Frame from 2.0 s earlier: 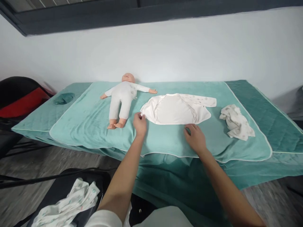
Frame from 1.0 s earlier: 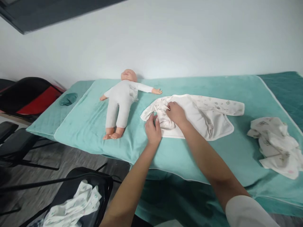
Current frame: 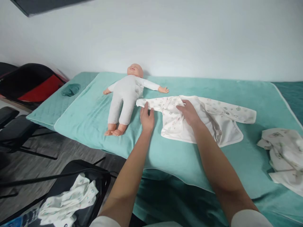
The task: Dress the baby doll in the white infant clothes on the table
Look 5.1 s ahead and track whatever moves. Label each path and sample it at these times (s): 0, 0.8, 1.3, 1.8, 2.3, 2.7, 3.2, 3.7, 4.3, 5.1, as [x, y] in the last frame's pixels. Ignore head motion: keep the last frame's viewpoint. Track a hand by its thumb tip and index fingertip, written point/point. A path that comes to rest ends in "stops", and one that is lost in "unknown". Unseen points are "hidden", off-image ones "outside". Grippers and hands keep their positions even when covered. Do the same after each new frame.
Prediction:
white printed long-sleeve baby shirt: [195, 119] [196, 119] [196, 120] [194, 120] [192, 119] [190, 118] [190, 119] stops
left hand: [152, 109]/[148, 102] [152, 111]/[154, 110] [153, 112]/[154, 112] [151, 111]/[152, 110] [149, 108]/[151, 106] [155, 113]/[154, 108] [142, 110]/[145, 109] [136, 157]/[138, 154] [142, 218]/[138, 225] outside
right hand: [176, 106]/[178, 102] [165, 115]/[160, 104] [165, 123]/[157, 117] [166, 113]/[167, 104] [171, 110]/[171, 104] [167, 108]/[170, 100] [175, 109]/[180, 101] [191, 118]/[197, 109] [211, 136]/[211, 139] [191, 224]/[193, 224]

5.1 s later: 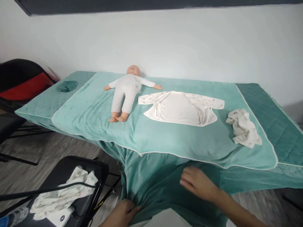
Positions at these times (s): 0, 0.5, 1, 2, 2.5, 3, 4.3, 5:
baby doll with white cloth body: [128, 88] [128, 88] [128, 88] [128, 91] [165, 91] [182, 104] [189, 102] [188, 103]
white printed long-sleeve baby shirt: [179, 108] [179, 108] [179, 108] [179, 108] [179, 108] [179, 108] [173, 110] [172, 110]
left hand: [140, 205]/[132, 220] [141, 205]/[128, 209] [140, 207]/[140, 211] [118, 87]/[125, 92] [157, 88]/[158, 90] [175, 100]/[174, 104] [154, 98]/[154, 97] [158, 95]/[159, 99]
right hand: [184, 180]/[185, 182] [190, 222]/[193, 221] outside [128, 71]/[131, 73] [165, 66]/[168, 67] [182, 83]/[188, 78] [162, 96]/[166, 96] [163, 93]/[164, 91]

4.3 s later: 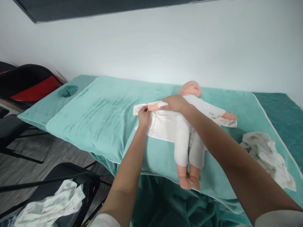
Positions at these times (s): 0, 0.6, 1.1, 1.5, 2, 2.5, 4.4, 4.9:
baby doll with white cloth body: [192, 117] [191, 118] [188, 118] [184, 116] [180, 118] [179, 117] [171, 117] [173, 121]
white printed long-sleeve baby shirt: [173, 124] [171, 124] [177, 123] [182, 121] [183, 118] [179, 117] [181, 115] [176, 115]
left hand: [151, 109]/[152, 108] [155, 107]/[157, 111] [158, 108]/[156, 107] [168, 100]/[167, 102] [186, 100]/[184, 103] [157, 114]/[157, 115] [201, 104]/[204, 102] [165, 101]/[166, 100]
right hand: [160, 108]/[165, 107] [161, 105]/[163, 102] [205, 106]/[205, 108] [198, 108]/[200, 104] [191, 113]/[193, 108] [205, 107]/[203, 110] [210, 110]/[202, 101] [191, 118]/[188, 113]

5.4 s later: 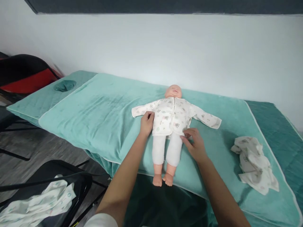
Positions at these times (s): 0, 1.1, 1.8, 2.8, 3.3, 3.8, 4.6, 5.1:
baby doll with white cloth body: [170, 122] [178, 115] [178, 112] stops
white printed long-sleeve baby shirt: [172, 116] [180, 109] [179, 107] [182, 104] [182, 104] [180, 105] [181, 107] [185, 109]
left hand: [153, 113]/[154, 116] [168, 103]/[169, 105] [150, 99]/[152, 100] [165, 111]/[166, 108] [168, 118]/[169, 116] [155, 113]/[150, 109] [161, 124]/[160, 114] [160, 124]/[160, 116]
right hand: [182, 137]/[182, 133] [192, 111]/[191, 110] [213, 111]/[209, 110] [179, 123]/[182, 109] [190, 117]/[191, 106] unknown

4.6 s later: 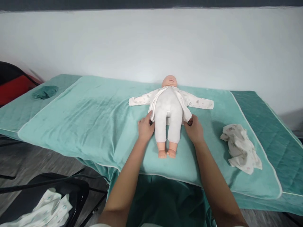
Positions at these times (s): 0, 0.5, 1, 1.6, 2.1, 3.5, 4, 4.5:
white printed long-sleeve baby shirt: [169, 103] [174, 105] [170, 116] stops
white printed baby pants: [240, 147] [240, 147] [240, 147] [218, 140] [162, 142] [143, 162] [143, 158] [143, 162]
left hand: [153, 122]/[152, 112] [152, 122]/[152, 114] [151, 123]/[150, 116] [158, 131]/[160, 128] [158, 140]/[158, 120] [143, 126]/[145, 123] [140, 125]/[142, 121] [148, 121]/[151, 118]
right hand: [185, 122]/[188, 116] [191, 128]/[194, 120] [210, 149]/[211, 139] [217, 134]/[215, 128] [169, 140]/[168, 131] unknown

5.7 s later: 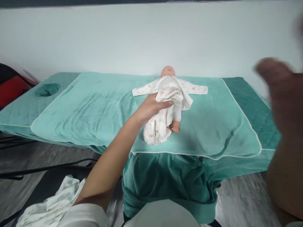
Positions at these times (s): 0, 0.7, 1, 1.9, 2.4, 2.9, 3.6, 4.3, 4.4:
white printed baby pants: [161, 115] [160, 113] [160, 113] [169, 113] [171, 113] [177, 108] [172, 131] [172, 129] [171, 128]
left hand: [175, 102]/[173, 98] [171, 101]/[169, 96] [174, 96]/[171, 93] [177, 82]/[176, 88] [181, 101]/[180, 95] [180, 98]/[180, 95] [177, 124]/[175, 126] [184, 126]/[183, 122] [180, 127]/[182, 119]

